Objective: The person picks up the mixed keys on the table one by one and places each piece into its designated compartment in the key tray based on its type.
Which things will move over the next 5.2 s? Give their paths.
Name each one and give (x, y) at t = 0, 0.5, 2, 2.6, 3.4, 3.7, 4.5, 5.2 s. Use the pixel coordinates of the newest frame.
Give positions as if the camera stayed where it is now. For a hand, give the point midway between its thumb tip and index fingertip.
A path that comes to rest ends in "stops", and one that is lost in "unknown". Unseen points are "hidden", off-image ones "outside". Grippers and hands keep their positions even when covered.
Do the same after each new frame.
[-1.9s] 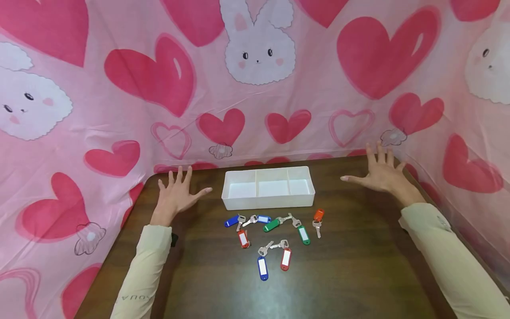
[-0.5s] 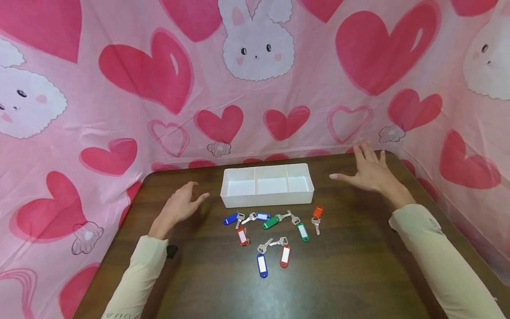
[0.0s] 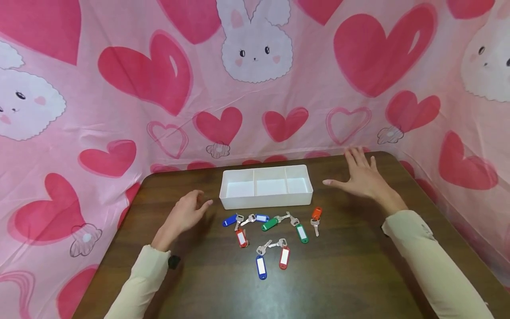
left hand: (205, 199) (212, 207) (234, 220) (238, 221) (240, 222) (240, 222) (237, 225) (235, 224)
right hand: (337, 164) (331, 166) (304, 177) (301, 180) unknown

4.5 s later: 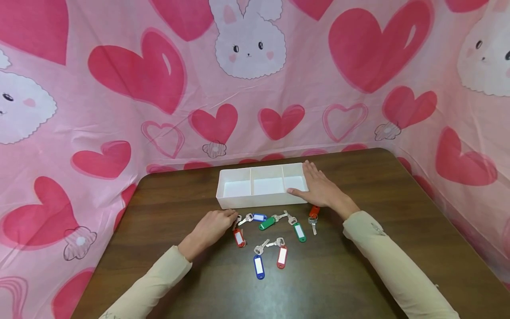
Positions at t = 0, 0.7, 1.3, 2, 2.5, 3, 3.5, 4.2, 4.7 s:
key with blue tag: (237, 221) (233, 224) (233, 223) (231, 219) (236, 214) (236, 210) (233, 205) (230, 197) (229, 186)
left hand: (234, 225) (231, 223) (231, 220) (231, 215) (234, 211) (233, 207) (230, 202) (226, 193) (225, 181)

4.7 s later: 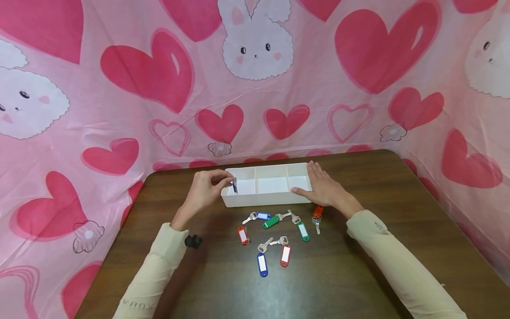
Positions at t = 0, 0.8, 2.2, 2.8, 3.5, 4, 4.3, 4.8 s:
key with blue tag: (234, 185) (234, 179) (236, 168) (238, 168) (244, 170) (247, 173) (247, 178) (252, 186)
left hand: (231, 180) (231, 172) (233, 162) (236, 161) (241, 164) (244, 165) (244, 167) (247, 172)

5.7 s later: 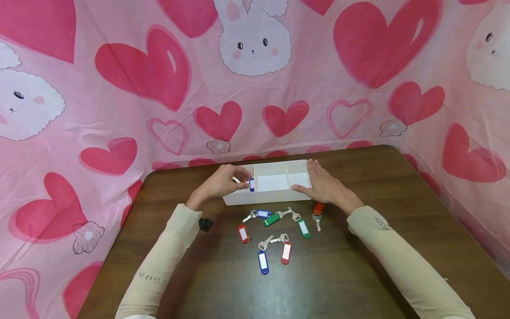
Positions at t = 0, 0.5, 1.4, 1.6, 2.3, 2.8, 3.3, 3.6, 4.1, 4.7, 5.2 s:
left hand: (250, 184) (253, 199) (250, 229) (251, 234) (247, 244) (246, 245) (246, 244) (244, 245) (244, 243) (243, 238) (242, 232)

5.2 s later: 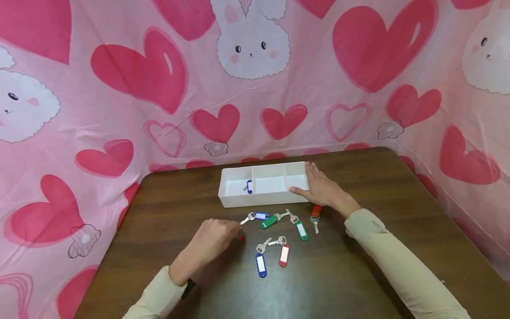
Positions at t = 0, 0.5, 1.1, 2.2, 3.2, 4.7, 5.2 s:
key with red tag: (241, 234) (244, 230) (250, 222) (254, 204) (256, 182) (260, 165) (264, 163)
left hand: (239, 235) (243, 229) (247, 220) (250, 198) (252, 176) (259, 158) (263, 155)

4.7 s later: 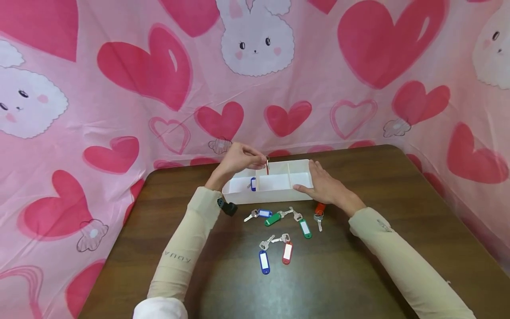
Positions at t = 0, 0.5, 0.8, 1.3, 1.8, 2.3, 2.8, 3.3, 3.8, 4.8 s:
key with red tag: (267, 167) (271, 164) (272, 162) (276, 161) (279, 162) (279, 164) (277, 173) (278, 178) stops
left hand: (265, 159) (269, 156) (271, 155) (275, 154) (278, 154) (279, 156) (277, 158) (279, 164) (284, 170) (280, 212)

